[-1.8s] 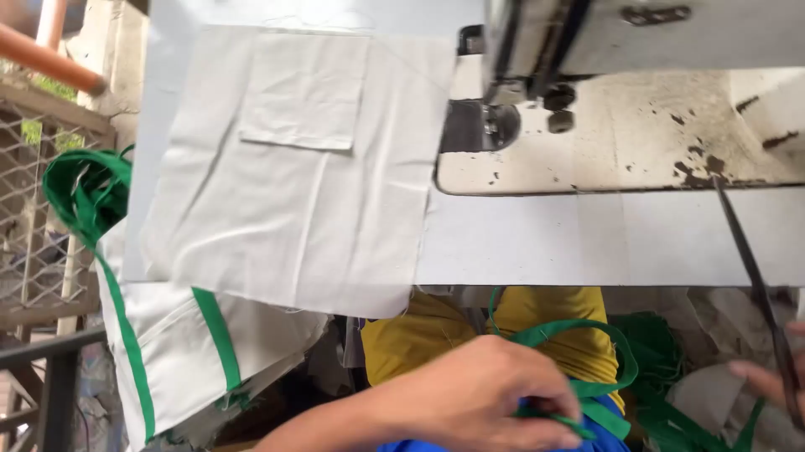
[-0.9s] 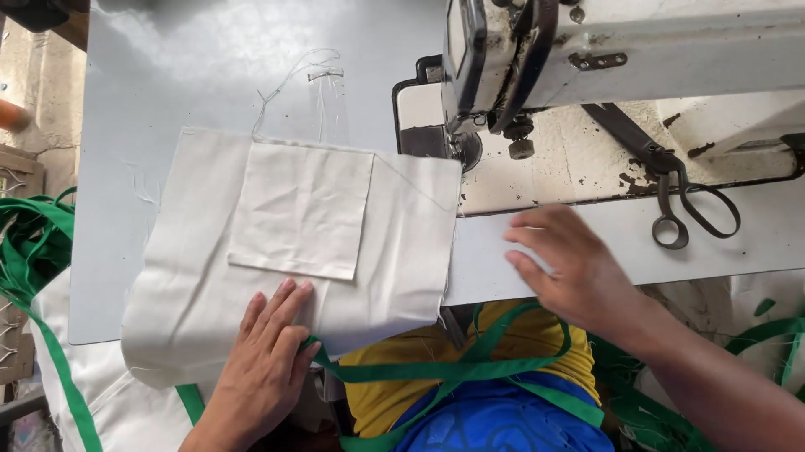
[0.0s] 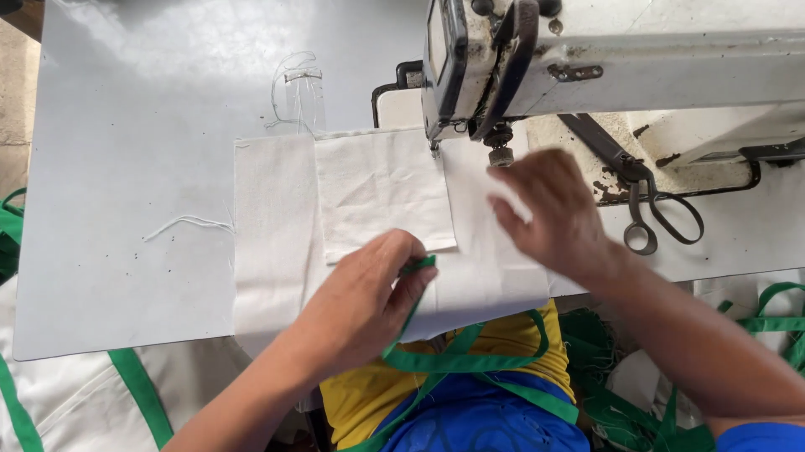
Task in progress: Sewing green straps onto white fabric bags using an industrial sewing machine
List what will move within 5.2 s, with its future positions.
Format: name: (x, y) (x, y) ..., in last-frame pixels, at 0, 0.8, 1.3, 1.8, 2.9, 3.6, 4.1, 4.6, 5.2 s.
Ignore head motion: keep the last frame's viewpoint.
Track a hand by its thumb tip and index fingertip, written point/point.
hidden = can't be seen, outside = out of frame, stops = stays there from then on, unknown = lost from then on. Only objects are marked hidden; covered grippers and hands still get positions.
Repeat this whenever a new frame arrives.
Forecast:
white fabric bag panel with pocket: (384, 245) (381, 252) (374, 253) (372, 253) (370, 247) (366, 250) (363, 247) (364, 254) (370, 245)
long green strap: (434, 362) (461, 315) (448, 309) (459, 310) (440, 304) (437, 302) (436, 307) (442, 308) (443, 300)
left hand: (430, 273)/(414, 275) (425, 228)/(418, 189) (430, 215)/(426, 181) (425, 226)/(426, 209) (434, 226)/(423, 175) (433, 222)/(429, 178) (431, 229)/(426, 179) (433, 227)/(428, 179) (435, 223)/(430, 175)
right hand: (489, 195)/(495, 176) (461, 318)/(447, 290) (458, 286)/(437, 259) (472, 290)/(445, 276) (450, 291)/(436, 261) (446, 286)/(433, 254) (449, 292)/(439, 271) stops

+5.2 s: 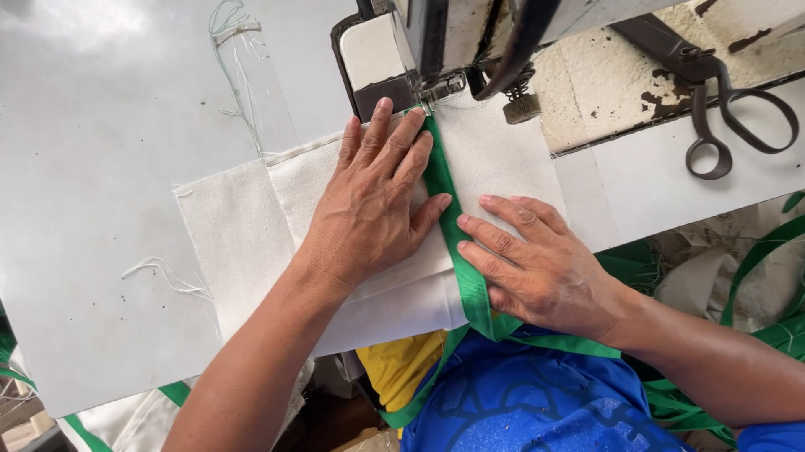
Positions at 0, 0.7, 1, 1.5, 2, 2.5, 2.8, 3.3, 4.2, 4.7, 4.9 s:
white fabric bag panel with pocket: (375, 239) (373, 245) (382, 239) (379, 240) (386, 259) (373, 250) (368, 240) (372, 231) (336, 174) (333, 161) (359, 168)
long green strap: (473, 289) (481, 320) (483, 315) (484, 309) (482, 313) (484, 319) (486, 314) (487, 311) (459, 227) (463, 247) (470, 285)
left hand: (447, 197)/(429, 136) (440, 187)/(425, 127) (454, 226)/(435, 163) (421, 229)/(404, 174) (278, 330)/(258, 322) (441, 250)/(434, 239) (454, 255)/(446, 238) (439, 302)/(468, 265) (414, 187)/(428, 145) (422, 183)/(424, 139) (426, 209)/(436, 154)
right hand: (480, 280)/(463, 249) (474, 337)/(472, 300) (510, 337)/(483, 319) (509, 337)/(488, 323) (509, 339)/(487, 329) (501, 335)/(484, 328) (504, 335)/(488, 327) (504, 337)/(491, 324) (471, 219)/(451, 203) (470, 220)/(449, 209) (491, 313)/(477, 301)

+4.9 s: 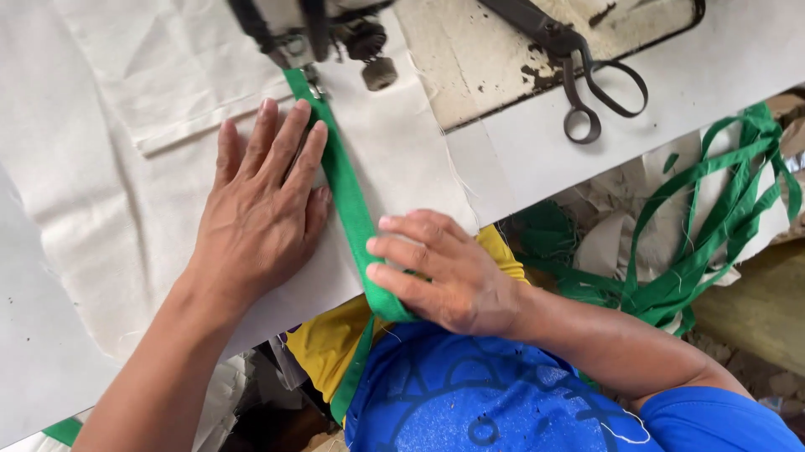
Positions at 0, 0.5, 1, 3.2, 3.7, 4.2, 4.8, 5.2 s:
white fabric bag panel with pocket: (226, 144) (225, 161) (231, 164) (172, 86) (191, 33) (163, 180) (206, 222) (196, 219)
long green strap: (369, 257) (393, 263) (395, 270) (386, 206) (368, 148) (393, 105) (322, 71) (299, 101)
left hand: (320, 188)/(321, 127) (350, 215)/(325, 153) (364, 226)/(326, 156) (300, 76)/outside outside (62, 6)/outside (50, 313)/outside (139, 276)/(10, 231)
right hand: (388, 281)/(372, 271) (417, 295)/(401, 289) (421, 303)/(405, 299) (390, 174)/(362, 160) unknown

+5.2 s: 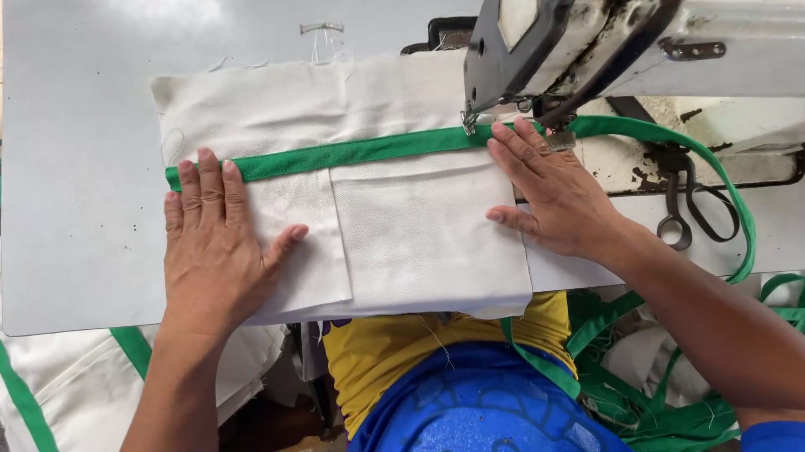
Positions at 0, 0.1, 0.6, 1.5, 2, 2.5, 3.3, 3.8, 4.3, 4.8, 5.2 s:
black metal scissors: (670, 159) (670, 159) (670, 159) (670, 159) (670, 159) (670, 159) (670, 159) (673, 184) (675, 210) (742, 183) (757, 162)
white fabric bag panel with pocket: (346, 201) (343, 198) (335, 189) (327, 184) (323, 185) (325, 193) (331, 205) (387, 220) (494, 221) (497, 219) (514, 213)
long green strap: (453, 138) (449, 138) (446, 141) (438, 121) (434, 121) (398, 133) (429, 134) (430, 143) (439, 189) (442, 183) (452, 191)
left hand: (300, 229)/(225, 161) (298, 225)/(219, 156) (297, 221)/(249, 143) (296, 206)/(255, 123) (294, 205)/(254, 122) (276, 191)/(258, 125) (287, 161)/(312, 147) (314, 223)/(328, 176) (418, 253)/(443, 224) (453, 255)/(458, 224) (466, 237)/(467, 198)
right hand: (494, 214)/(493, 139) (491, 216)/(492, 140) (493, 225)/(488, 148) (577, 224)/(582, 171) unknown

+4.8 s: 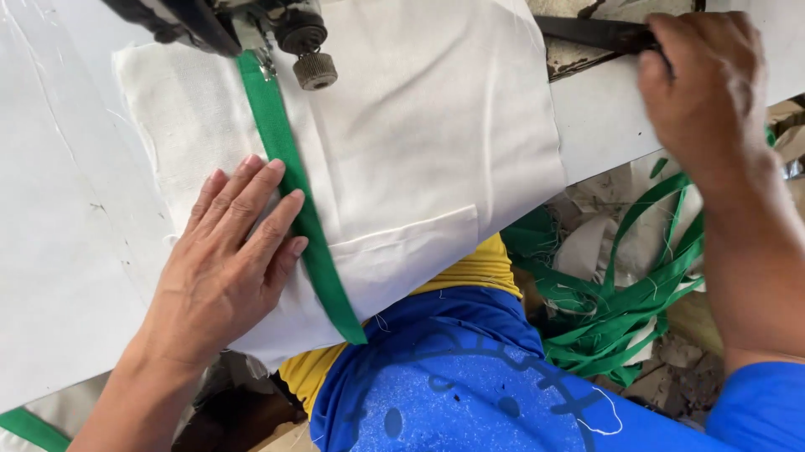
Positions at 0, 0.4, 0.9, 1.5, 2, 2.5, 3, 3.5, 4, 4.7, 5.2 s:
black metal scissors: (639, 38) outside stops
white fabric bag panel with pocket: (358, 169) (372, 158) (369, 147) (355, 133) (341, 107) (341, 101) (343, 99) (348, 113) (351, 118) (335, 104) (316, 73)
long green strap: (279, 144) (302, 148) (313, 158) (314, 144) (311, 129) (304, 128) (292, 131) (305, 154) (305, 154) (304, 118) (292, 95)
left hand: (302, 236)/(297, 197) (311, 210)/(294, 162) (306, 194)/(283, 137) (303, 169)/(261, 79) (285, 149)/(262, 118) (312, 218)/(286, 164) (332, 258)/(310, 193) (309, 284)/(346, 263) (315, 286)/(344, 275) (323, 204)/(283, 141) (287, 228)/(300, 200)
right hand: (650, 46)/(654, 20) (488, 196)/(480, 184) (356, 285)/(342, 257) (332, 235)/(321, 205) (308, 192)/(293, 152) (313, 191)/(288, 143) (326, 205)/(308, 136) (367, 186)/(338, 127) (362, 237)/(343, 182) (356, 312)/(340, 241) (342, 280)/(325, 204)

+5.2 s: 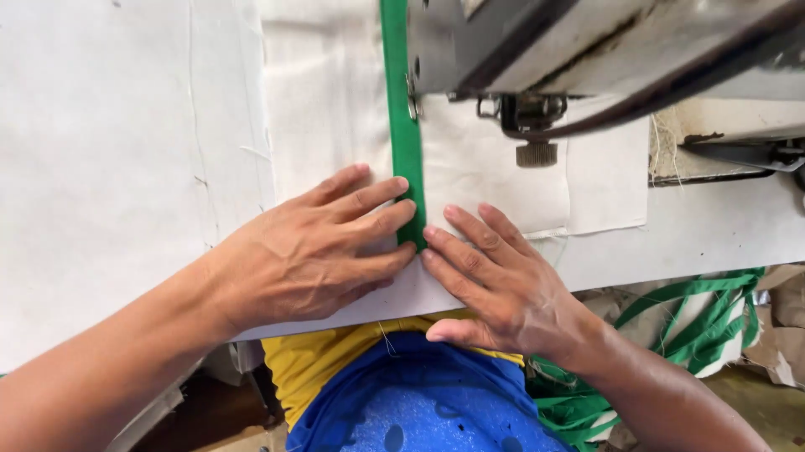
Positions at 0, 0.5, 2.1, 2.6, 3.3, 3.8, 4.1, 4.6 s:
black metal scissors: (774, 154) (774, 154) (774, 154) outside (404, 374) (395, 385) (334, 338) (345, 331)
white fabric bag panel with pocket: (447, 126) (346, 56) (191, 73) (140, 137) outside outside outside outside
long green strap: (405, 132) (389, 50) (162, 135) (163, 153) outside outside outside outside
left hand: (392, 274)/(411, 250) (375, 189)/(406, 148) (406, 141)/(402, 47) (199, 181)/(196, 118) (234, 301)/(196, 206) (232, 304)/(185, 212) (229, 302)/(183, 209) (220, 318)/(184, 224)
right hand: (426, 337)/(425, 254) (433, 243)/(427, 157) unknown

